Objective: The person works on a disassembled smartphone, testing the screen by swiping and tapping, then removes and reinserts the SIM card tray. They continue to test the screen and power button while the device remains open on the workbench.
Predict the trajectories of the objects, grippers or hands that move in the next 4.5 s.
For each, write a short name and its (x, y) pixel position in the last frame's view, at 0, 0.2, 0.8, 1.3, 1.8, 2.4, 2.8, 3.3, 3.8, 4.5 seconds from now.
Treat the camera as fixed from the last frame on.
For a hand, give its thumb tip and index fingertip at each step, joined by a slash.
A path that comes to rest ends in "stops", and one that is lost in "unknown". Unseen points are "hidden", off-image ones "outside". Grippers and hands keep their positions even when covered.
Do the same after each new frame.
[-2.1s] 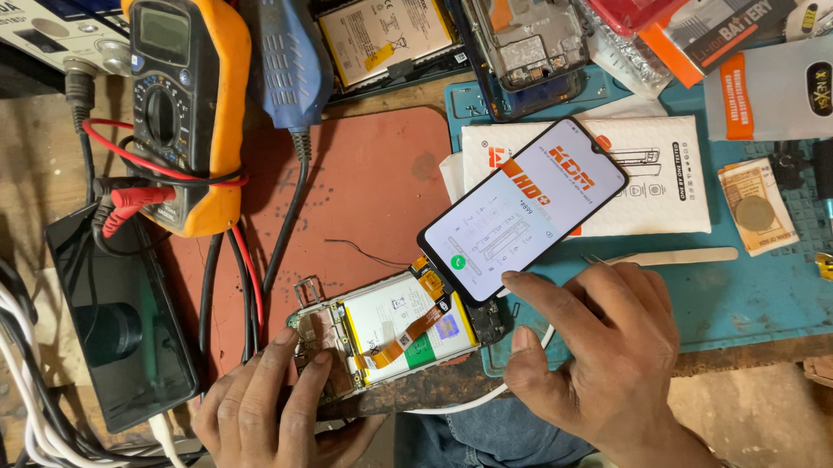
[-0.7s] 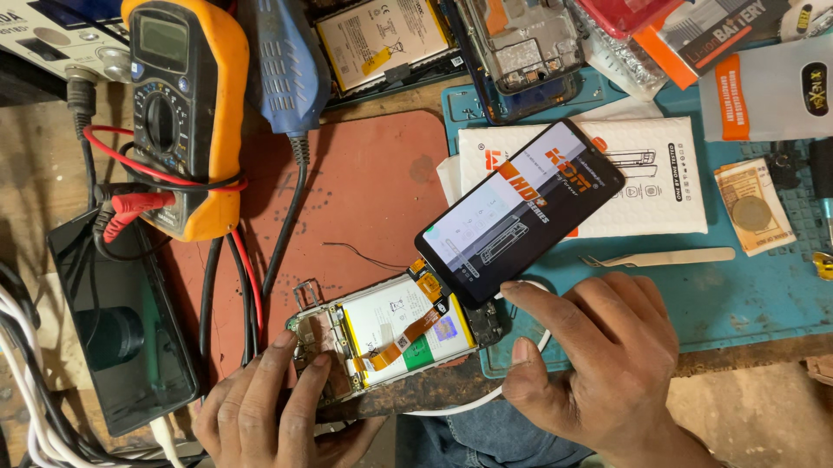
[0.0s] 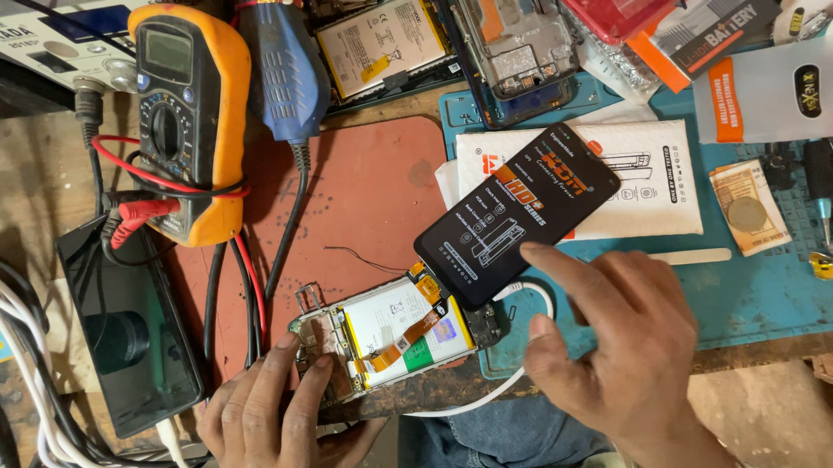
opened smartphone body with white battery: (388, 338) (390, 343) (390, 367) (388, 386) (389, 386) (383, 381) (383, 382) (382, 382) (383, 377) (387, 375)
left hand: (374, 412)/(318, 363) (375, 408)/(316, 366) (294, 390)/(310, 382) (303, 408)/(305, 396) (304, 409)/(306, 398) (301, 408)/(303, 397) (298, 411)/(301, 401) (286, 408)/(295, 402) (296, 408)/(299, 393) (294, 401)/(302, 391)
right hand: (534, 313)/(539, 248) (563, 290)/(568, 224) (521, 331)/(516, 247) (529, 320)/(534, 250) (505, 345)/(491, 280) (516, 315)/(540, 227) (539, 315)/(561, 231) (538, 319)/(558, 240) (517, 331)/(527, 257) (514, 344)/(505, 265)

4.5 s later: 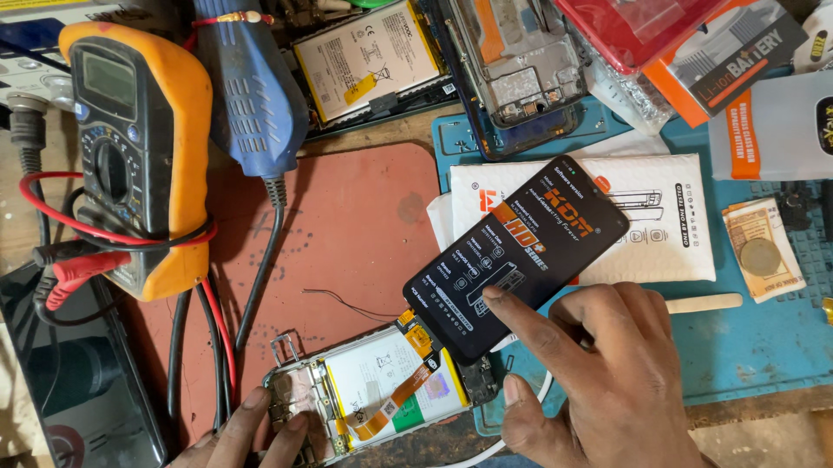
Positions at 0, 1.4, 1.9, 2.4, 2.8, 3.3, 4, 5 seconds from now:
right hand: (509, 382)/(500, 296) (517, 367)/(515, 286) (516, 359)/(523, 281) (531, 338)/(550, 257) (520, 366)/(530, 281) (519, 361)/(529, 283) (504, 388)/(501, 303) (495, 410)/(457, 329)

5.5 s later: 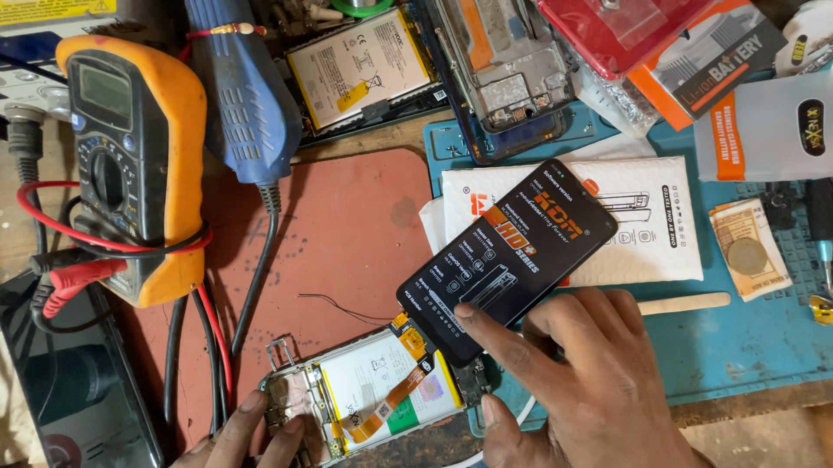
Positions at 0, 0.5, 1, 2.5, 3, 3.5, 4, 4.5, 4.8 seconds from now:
left hand: (289, 431)/(283, 414) (287, 427)/(283, 411) (286, 425)/(287, 407) (280, 428)/(289, 403) (279, 422)/(287, 404) (282, 427)/(285, 407) (288, 427)/(282, 408) (279, 427)/(284, 408) (278, 420)/(292, 400)
right hand: (489, 396)/(474, 316) (517, 337)/(553, 246) (516, 336)/(551, 248) (525, 337)/(559, 247) (502, 379)/(500, 286) (503, 367)/(507, 275) (506, 362)/(517, 270) (503, 365)/(512, 276) (503, 376)/(507, 288)

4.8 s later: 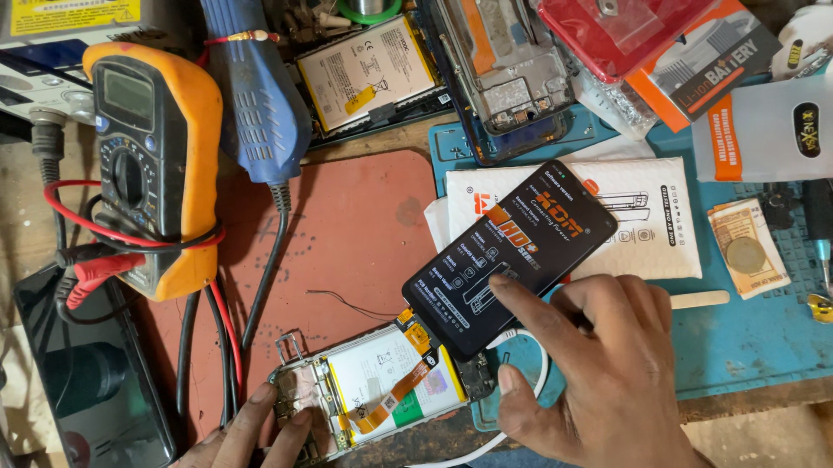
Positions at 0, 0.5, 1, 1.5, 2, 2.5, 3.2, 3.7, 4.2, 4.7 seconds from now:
left hand: (282, 420)/(297, 400) (291, 430)/(302, 399) (293, 434)/(299, 400) (278, 416)/(295, 403) (285, 423)/(295, 400) (284, 425)/(296, 401) (290, 424)/(298, 397) (289, 428)/(296, 399) (280, 419)/(297, 399) (285, 421)/(294, 401)
right hand: (506, 374)/(509, 287) (486, 395)/(473, 318) (515, 385)/(509, 329) (512, 388)/(497, 340) (497, 391)/(485, 329) (502, 388)/(500, 316) (538, 361)/(546, 285) (518, 324)/(549, 233) (538, 314)/(566, 229) (511, 340)/(520, 251)

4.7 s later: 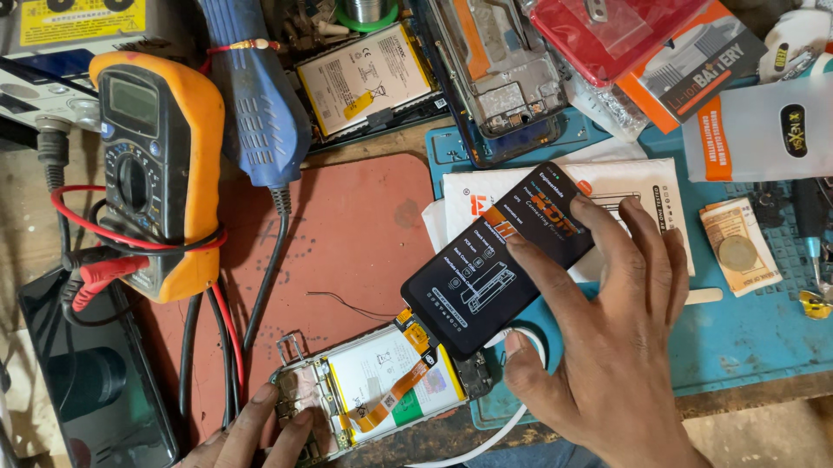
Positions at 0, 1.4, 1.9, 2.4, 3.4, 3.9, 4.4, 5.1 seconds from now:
left hand: (286, 426)/(295, 406) (283, 422)/(297, 398) (287, 428)/(297, 398) (285, 430)/(298, 399) (287, 422)/(292, 402) (285, 436)/(301, 403) (338, 452)/(301, 406) (326, 434)/(297, 406)
right hand: (510, 340)/(518, 252) (502, 330)/(517, 234) (512, 332)/(542, 226) (520, 327)/(554, 222) (548, 312)/(565, 228) (572, 314)/(599, 224) (556, 333)/(553, 261) (500, 393)/(488, 299)

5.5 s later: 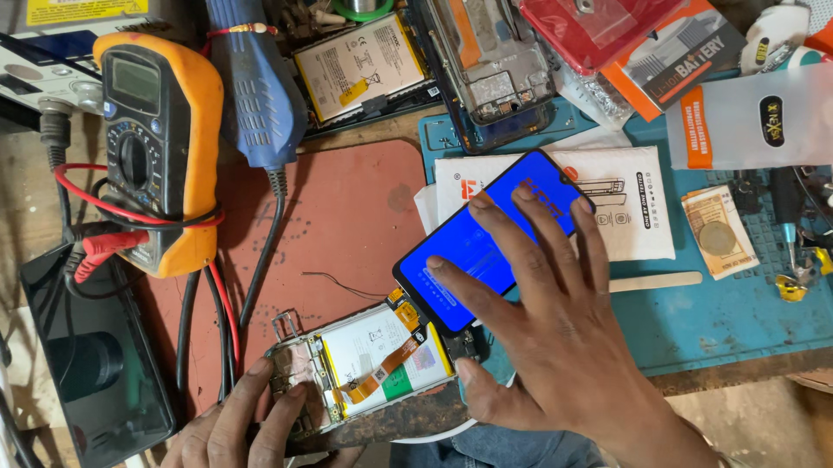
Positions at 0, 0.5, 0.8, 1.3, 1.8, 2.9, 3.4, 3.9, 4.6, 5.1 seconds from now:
right hand: (456, 365)/(440, 265) (537, 269)/(547, 192) (570, 283)/(593, 197) (497, 355)/(487, 281) (453, 366)/(438, 278) (566, 290)/(599, 208) (553, 295)/(581, 217) (563, 292)/(591, 217) (540, 306)/(561, 222) (557, 299)/(576, 220)

